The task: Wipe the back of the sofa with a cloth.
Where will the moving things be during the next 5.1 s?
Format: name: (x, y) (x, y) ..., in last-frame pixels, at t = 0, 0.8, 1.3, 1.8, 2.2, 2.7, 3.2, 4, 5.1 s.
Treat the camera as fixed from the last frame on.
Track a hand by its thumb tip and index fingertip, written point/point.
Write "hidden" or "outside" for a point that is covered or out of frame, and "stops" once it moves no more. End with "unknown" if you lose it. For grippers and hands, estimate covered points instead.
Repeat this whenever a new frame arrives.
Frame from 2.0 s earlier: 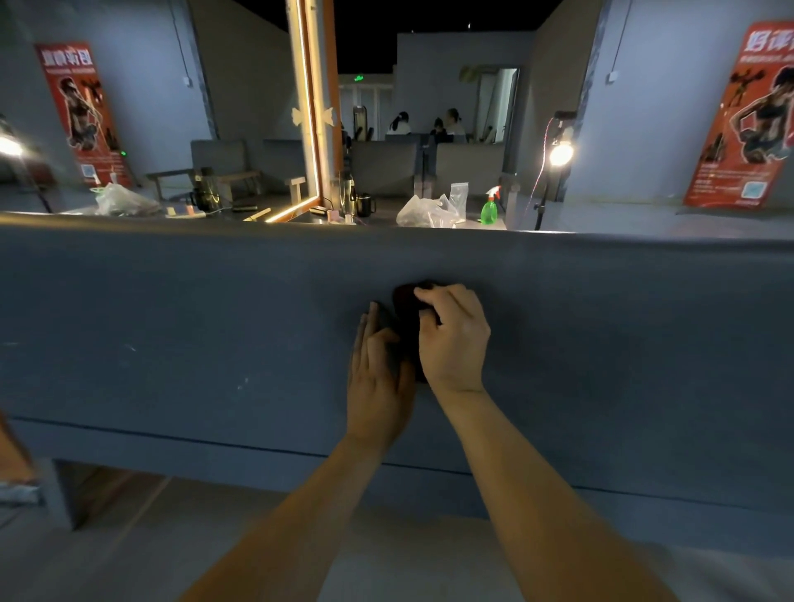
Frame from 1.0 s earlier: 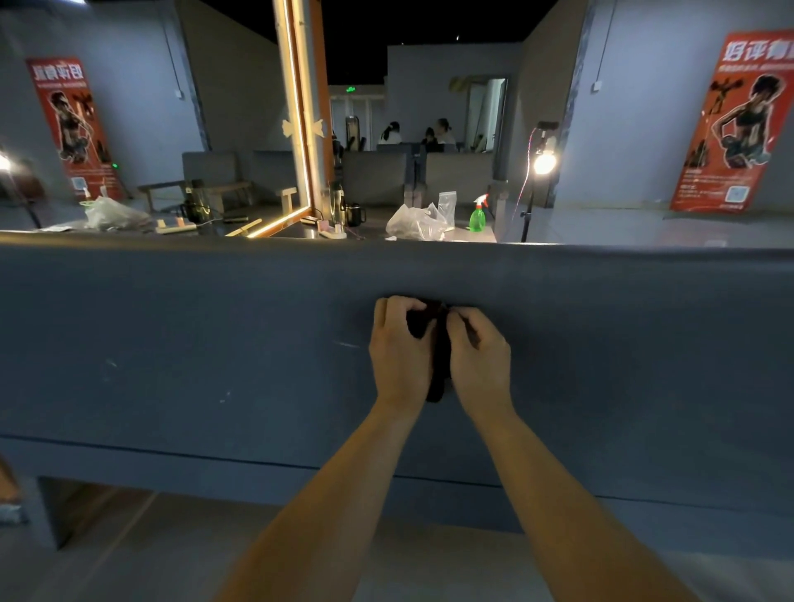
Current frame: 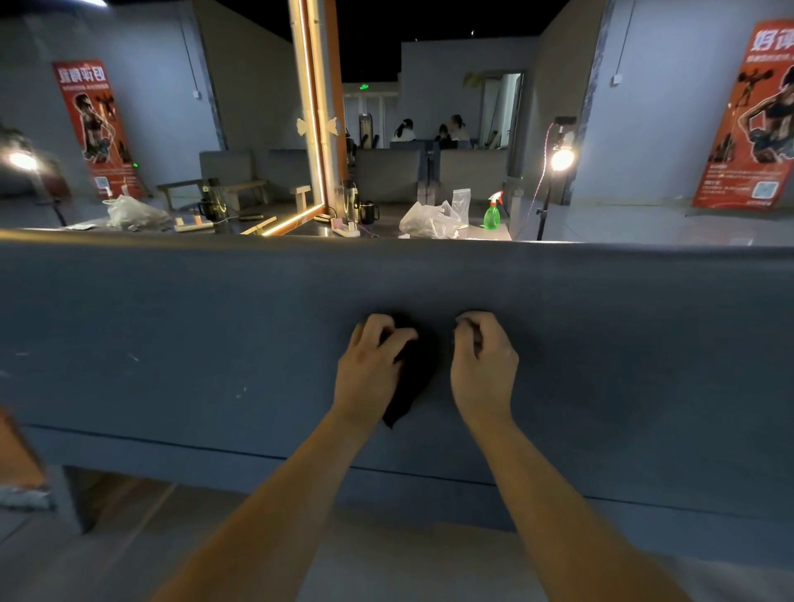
black cloth: (407, 362) (370, 352) (372, 361) (358, 356) (410, 377) (374, 367) (457, 406) (498, 378) (607, 369)
left hand: (402, 351)/(408, 334) (379, 367)/(385, 341) (389, 366)/(386, 340) (375, 363)/(376, 347) (411, 380)/(414, 366) (378, 369)/(379, 351) (461, 398)/(472, 383) (467, 404)/(469, 338) (505, 399)/(476, 341)
right hand: (466, 324)/(455, 322) (443, 347)/(433, 345) (439, 354)/(429, 351) (437, 361)/(428, 358) (442, 377)/(443, 359) (434, 382)/(438, 356) (462, 397)/(460, 368) (503, 371)/(507, 352) (629, 352)/(639, 349)

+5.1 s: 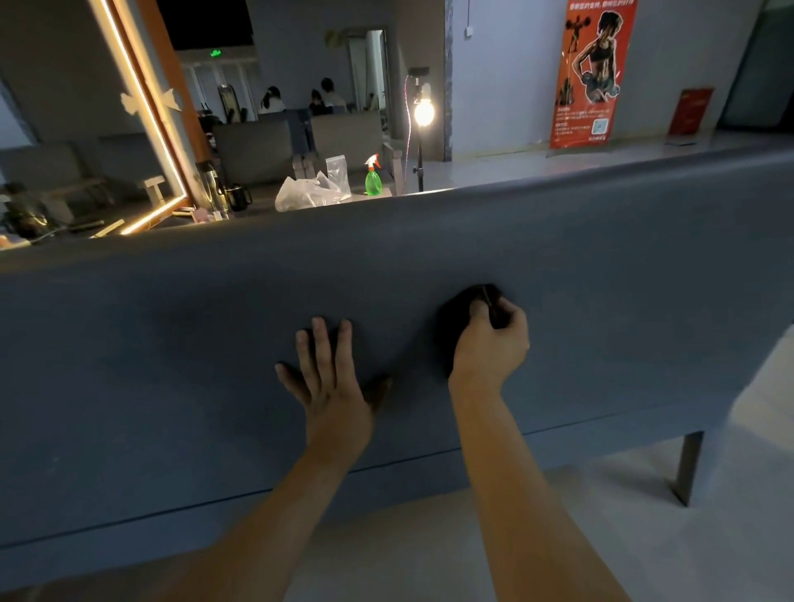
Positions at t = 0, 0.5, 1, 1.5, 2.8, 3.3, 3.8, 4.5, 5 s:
black cloth: (469, 323) (416, 339) (393, 341) (407, 331) (409, 358) (382, 347) (390, 342) (624, 312) (661, 297)
left hand: (383, 377)/(336, 325) (389, 381)/(348, 319) (398, 377)/(355, 316) (422, 365)/(372, 311) (360, 394)/(334, 328) (385, 384)/(348, 323) (401, 376)/(357, 320) (592, 317)/(588, 264) (575, 320)/(570, 265)
right hand: (485, 301)/(493, 295) (435, 305)/(442, 299) (406, 312)/(409, 307) (421, 308)/(424, 308) (434, 325)/(438, 321) (392, 321)/(393, 316) (404, 318)/(406, 312) (660, 270)/(661, 271) (683, 258)/(685, 260)

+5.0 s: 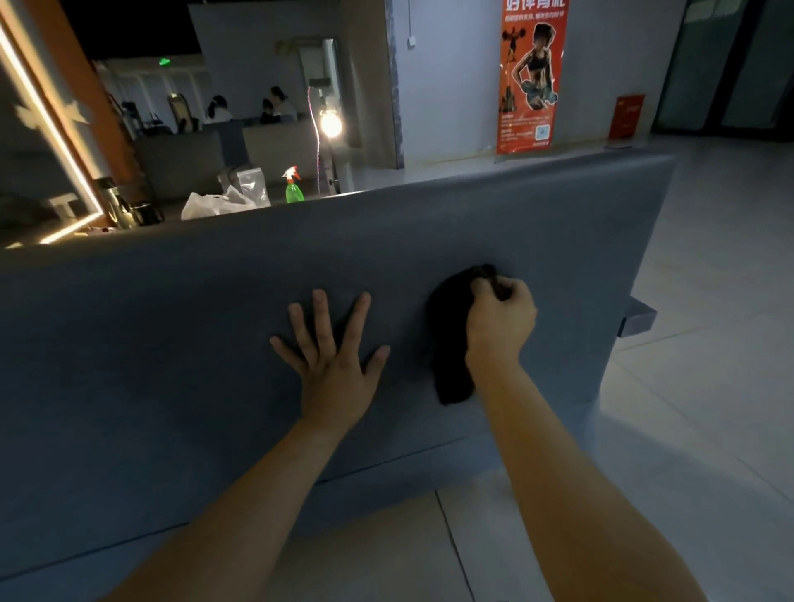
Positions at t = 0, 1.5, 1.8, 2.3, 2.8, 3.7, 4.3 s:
black cloth: (459, 323) (194, 376) (189, 392) (108, 360) outside outside outside
left hand: (383, 350)/(356, 295) (182, 416)/(122, 357) (187, 415)/(123, 355) (91, 448)/(76, 375) outside outside outside
right hand: (475, 282)/(479, 283) (213, 340)/(214, 338) (212, 342)/(220, 340) (112, 354)/(122, 351) outside outside outside

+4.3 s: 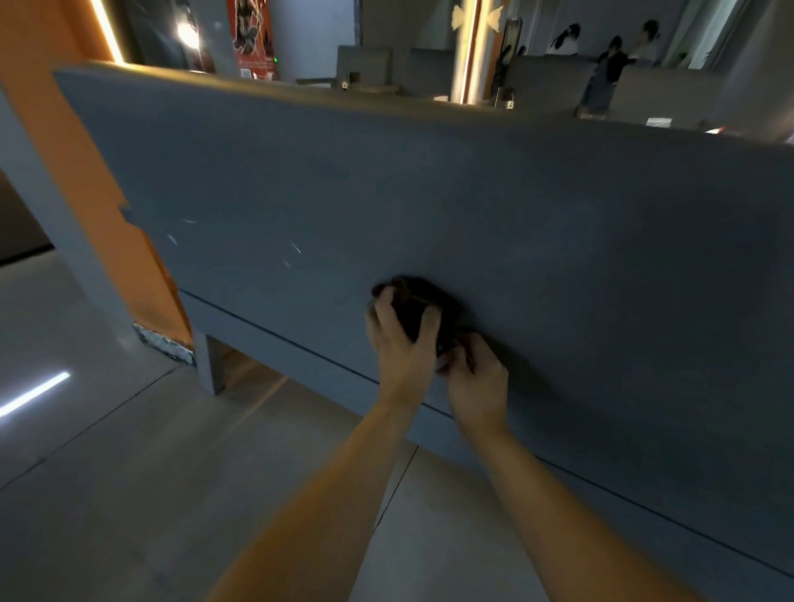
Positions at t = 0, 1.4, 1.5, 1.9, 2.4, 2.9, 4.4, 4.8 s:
black cloth: (417, 313) (413, 320) (406, 344) (398, 307) (336, 385) (275, 255) (270, 228) (400, 253)
left hand: (429, 312)/(400, 286) (404, 317)/(394, 299) (397, 344)/(386, 325) (392, 318)/(382, 294) (334, 387)/(329, 367) (284, 257)/(259, 230) (255, 216)/(268, 177) (279, 224)/(269, 173)
right hand: (459, 350)/(444, 347) (455, 355)/(445, 349) (451, 355)/(444, 349) (442, 371)/(436, 348) (374, 338)/(372, 317) (330, 307)/(331, 270) (279, 230)/(273, 218) (410, 249)/(421, 241)

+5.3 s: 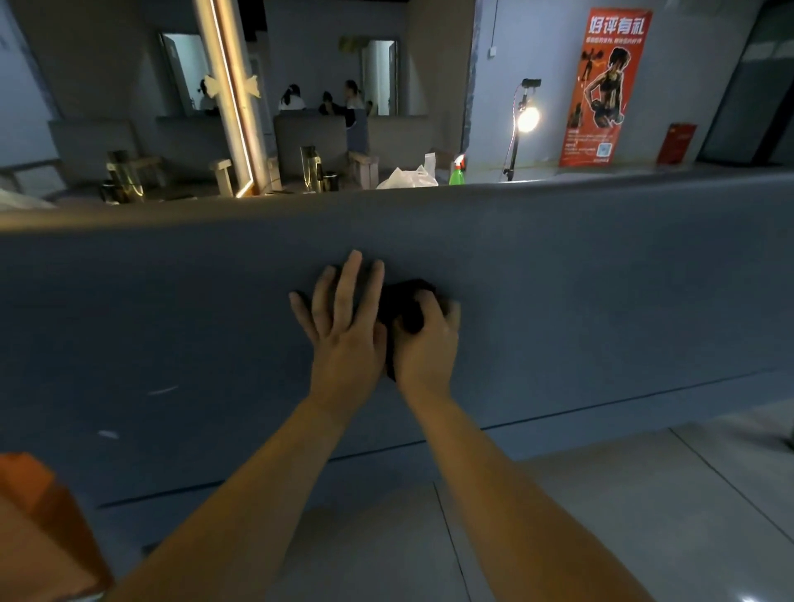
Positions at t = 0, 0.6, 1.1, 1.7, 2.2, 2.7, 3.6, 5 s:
black cloth: (406, 313) (403, 315) (449, 310) (444, 309) (452, 314) (396, 297) (390, 307) (381, 313)
left hand: (373, 319)/(371, 266) (386, 321)/(367, 265) (379, 327)/(362, 269) (387, 330)/(364, 269) (380, 331)/(361, 272) (390, 332)/(361, 270) (391, 334)/(361, 266) (395, 346)/(360, 274)
right hand: (403, 313)/(405, 298) (425, 298)/(420, 292) (470, 293)/(467, 284) (467, 291)/(456, 283) (467, 294)/(460, 288) (398, 300)/(387, 299) (411, 297)/(398, 302) (389, 314)/(378, 323)

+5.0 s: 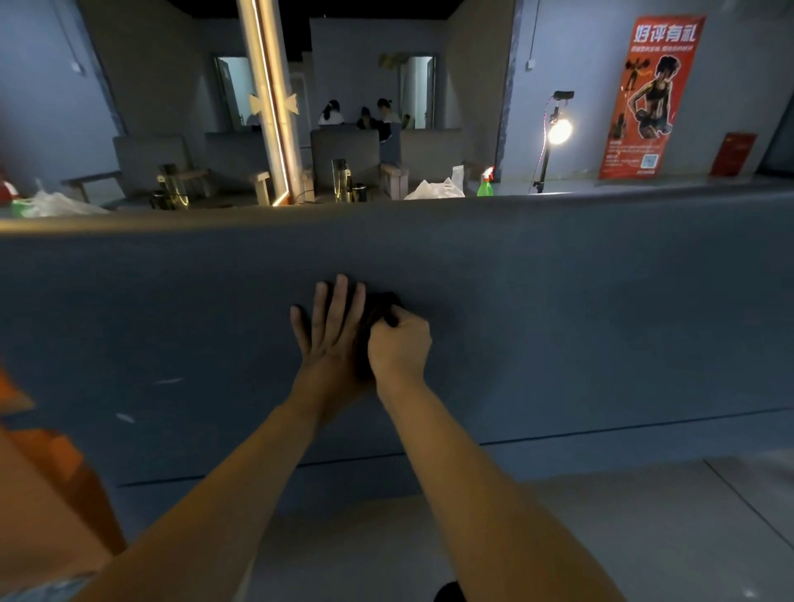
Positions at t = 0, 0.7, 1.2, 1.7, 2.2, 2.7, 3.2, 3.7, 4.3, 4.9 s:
black cloth: (377, 323) (380, 333) (334, 396) (328, 363) (346, 378) (333, 391) (343, 369) (320, 424) (215, 413) (186, 377)
left hand: (390, 356)/(357, 284) (326, 389)/(290, 342) (308, 389)/(310, 375) (338, 354)/(337, 346) (344, 362)/(341, 352) (340, 406)/(340, 386) (347, 373)/(342, 350) (334, 433)/(333, 411) (206, 436)/(199, 418) (124, 425)/(93, 405)
right hand: (387, 324)/(373, 333) (379, 320)/(377, 314) (349, 375)/(338, 374) (382, 354)/(386, 372) (387, 352)/(380, 367) (376, 365)/(380, 371) (387, 374)/(381, 374) (345, 404)/(342, 408) (209, 417)/(221, 396) (179, 378)/(188, 358)

